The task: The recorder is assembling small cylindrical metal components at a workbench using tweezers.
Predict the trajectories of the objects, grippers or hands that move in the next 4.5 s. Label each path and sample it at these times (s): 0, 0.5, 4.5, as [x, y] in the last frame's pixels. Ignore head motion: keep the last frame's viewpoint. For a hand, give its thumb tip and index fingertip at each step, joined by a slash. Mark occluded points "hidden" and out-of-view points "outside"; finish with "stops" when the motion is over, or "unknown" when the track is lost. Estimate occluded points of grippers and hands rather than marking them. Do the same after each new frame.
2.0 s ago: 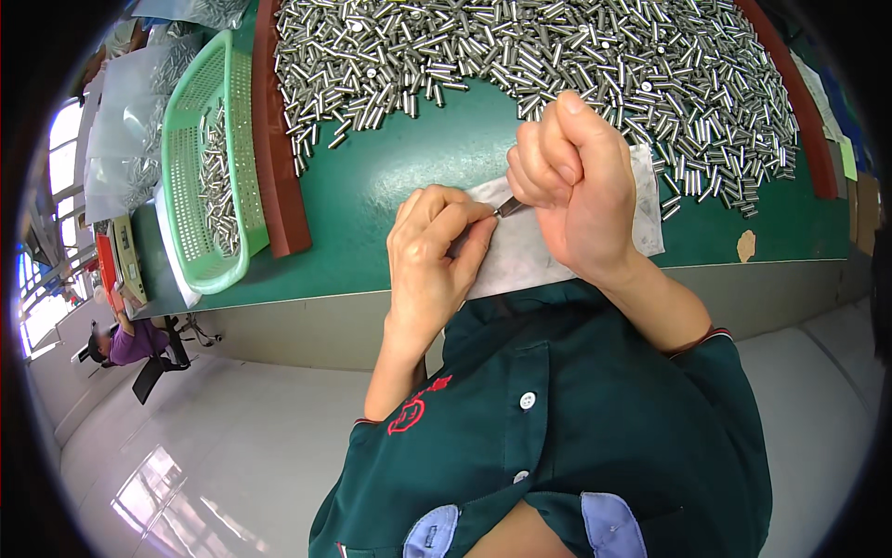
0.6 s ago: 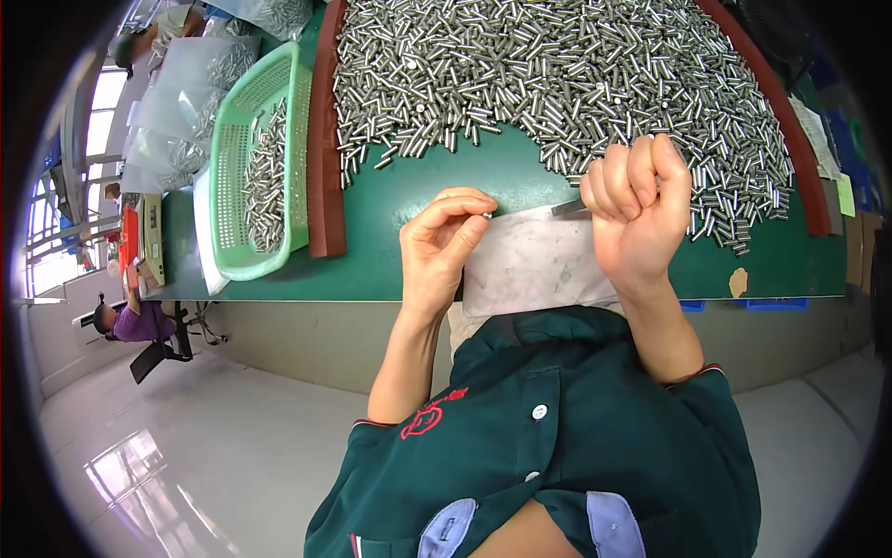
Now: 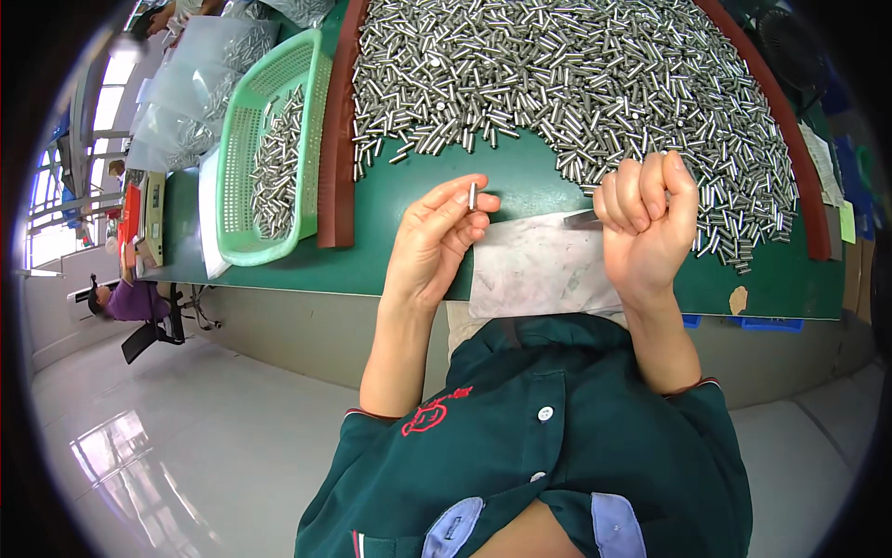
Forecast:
left hand: [456, 193]/[474, 179] [467, 152]/[452, 154] [492, 146]/[494, 141]

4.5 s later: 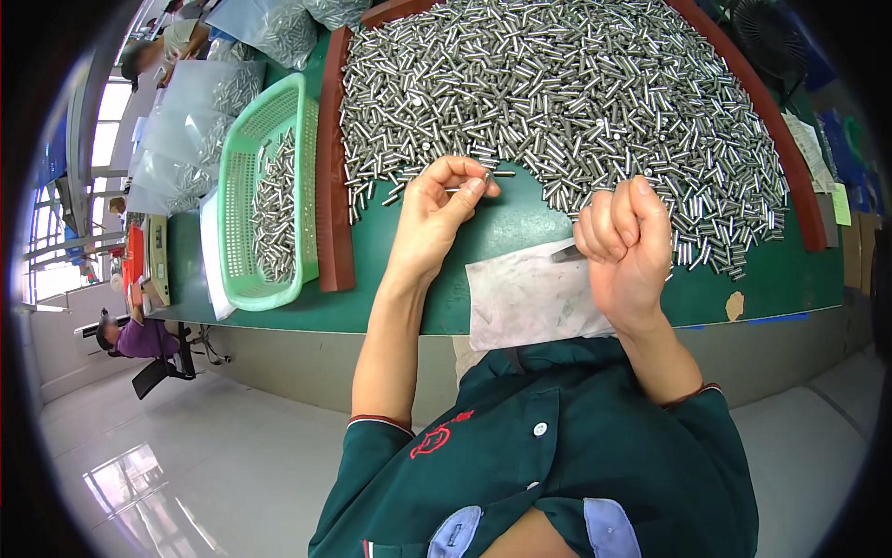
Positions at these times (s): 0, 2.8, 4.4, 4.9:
handful of steel pins: [452, 190] hidden hidden [449, 210]
small steel pin: hidden hidden [478, 180] [458, 179]
left hand: [480, 183]/[482, 177] [483, 184]/[487, 172] [470, 177]/[479, 175] [442, 162]/[463, 166]

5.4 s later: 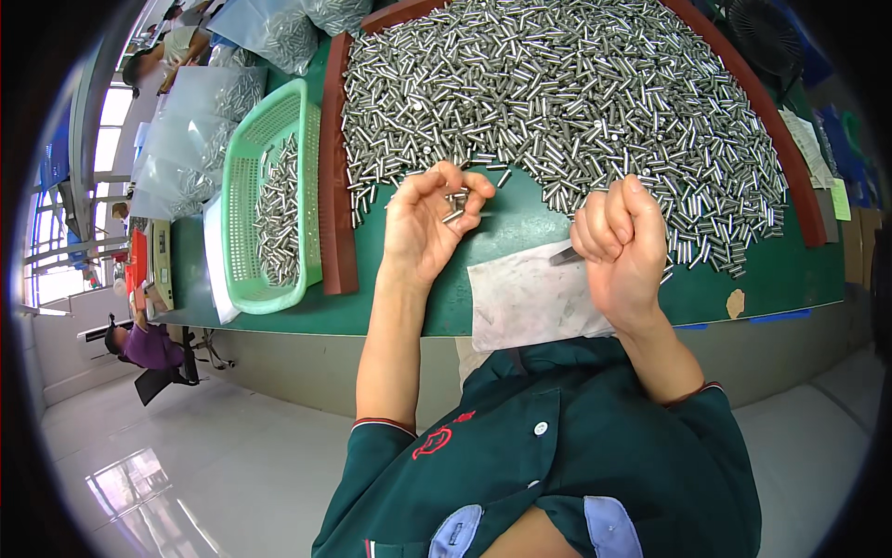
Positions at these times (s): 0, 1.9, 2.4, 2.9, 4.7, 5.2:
flat metal hand tool: hidden hidden hidden [565, 261] [532, 277] hidden
small steel pin: hidden [462, 177] [475, 187] [485, 192] [515, 280] [516, 281]
left hand: [438, 169]/[450, 179] [447, 172]/[458, 169] [462, 181]/[471, 185] [473, 193]/[488, 185] [507, 286]/[498, 289] [508, 286]/[499, 290]

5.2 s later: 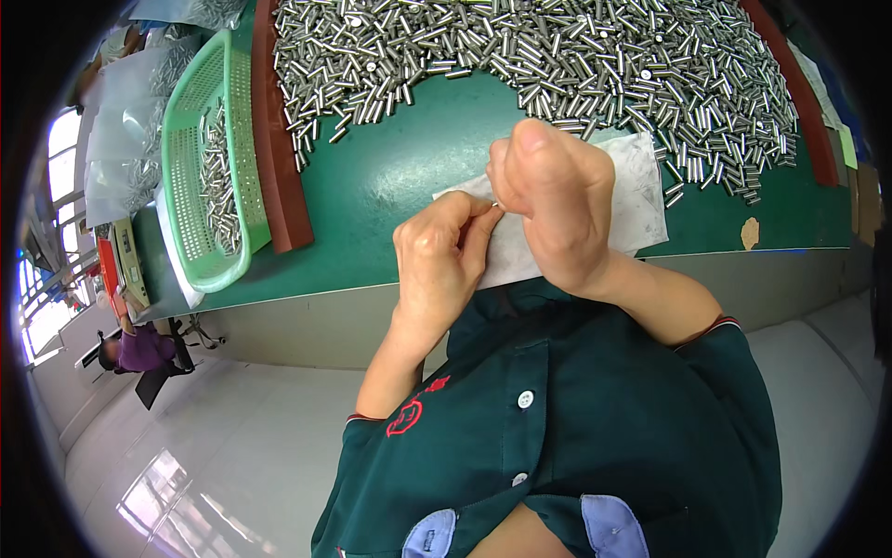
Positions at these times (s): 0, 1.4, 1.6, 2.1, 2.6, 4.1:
handful of steel pins: hidden [421, 167] hidden hidden hidden [426, 122]
small steel pin: [495, 205] [449, 164] [438, 157] hidden hidden hidden
left hand: [485, 212]/[475, 218] [439, 169]/[440, 160] [425, 160]/[440, 147] [435, 101]/[439, 121] [429, 68]/[433, 72] [435, 75]/[467, 70]

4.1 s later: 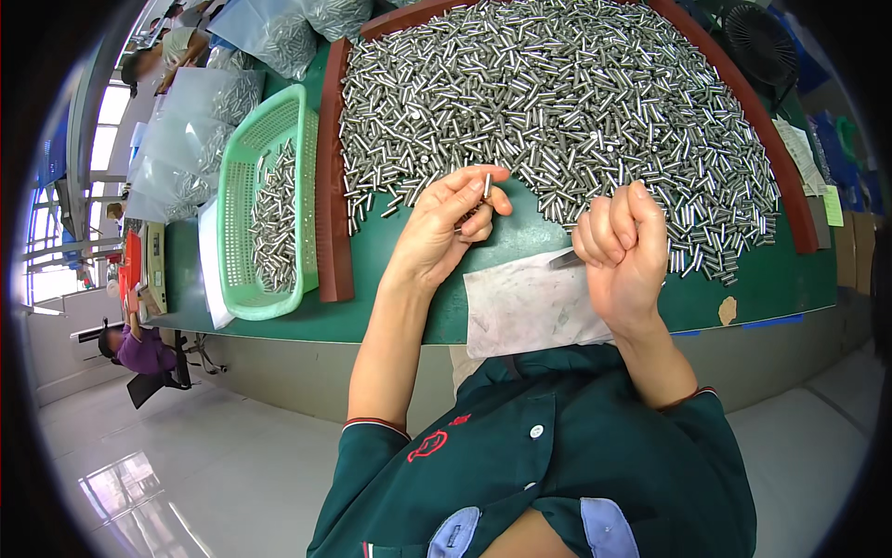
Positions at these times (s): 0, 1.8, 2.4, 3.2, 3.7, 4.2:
flat metal hand tool: hidden [569, 264] [555, 271] [542, 282] [533, 289] hidden
small steel pin: hidden [500, 176] [512, 294] stops
left hand: [477, 178]/[502, 176] [494, 180]/[509, 177] [508, 301]/[504, 292] [508, 299]/[496, 301] stops

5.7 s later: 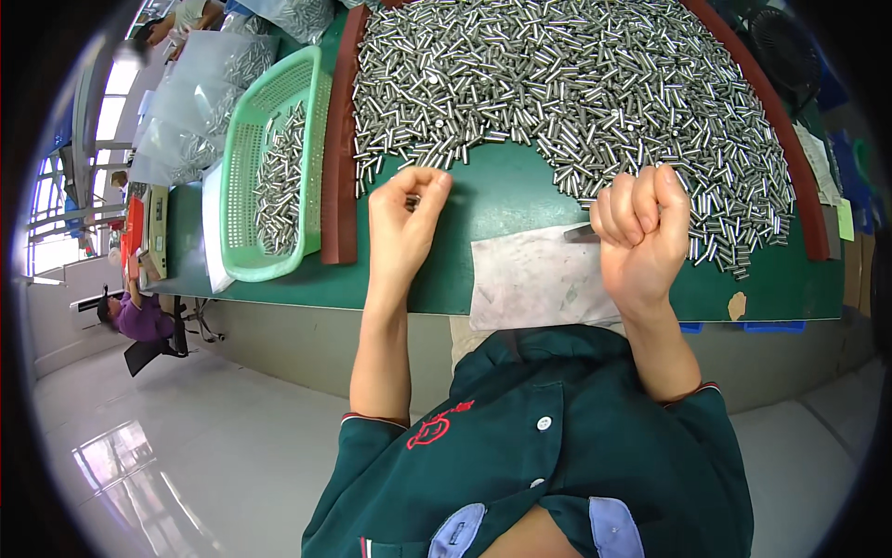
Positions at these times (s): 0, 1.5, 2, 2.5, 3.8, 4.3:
handful of steel pins: [411, 202] [444, 183] [442, 184] [446, 190] hidden hidden
small steel pin: hidden [476, 177] [470, 178] [475, 187] [524, 263] hidden
left hand: [442, 174]/[441, 187] [470, 182]/[471, 178] [458, 179]/[469, 177] [465, 187]/[476, 184] [513, 271]/[505, 272] unknown

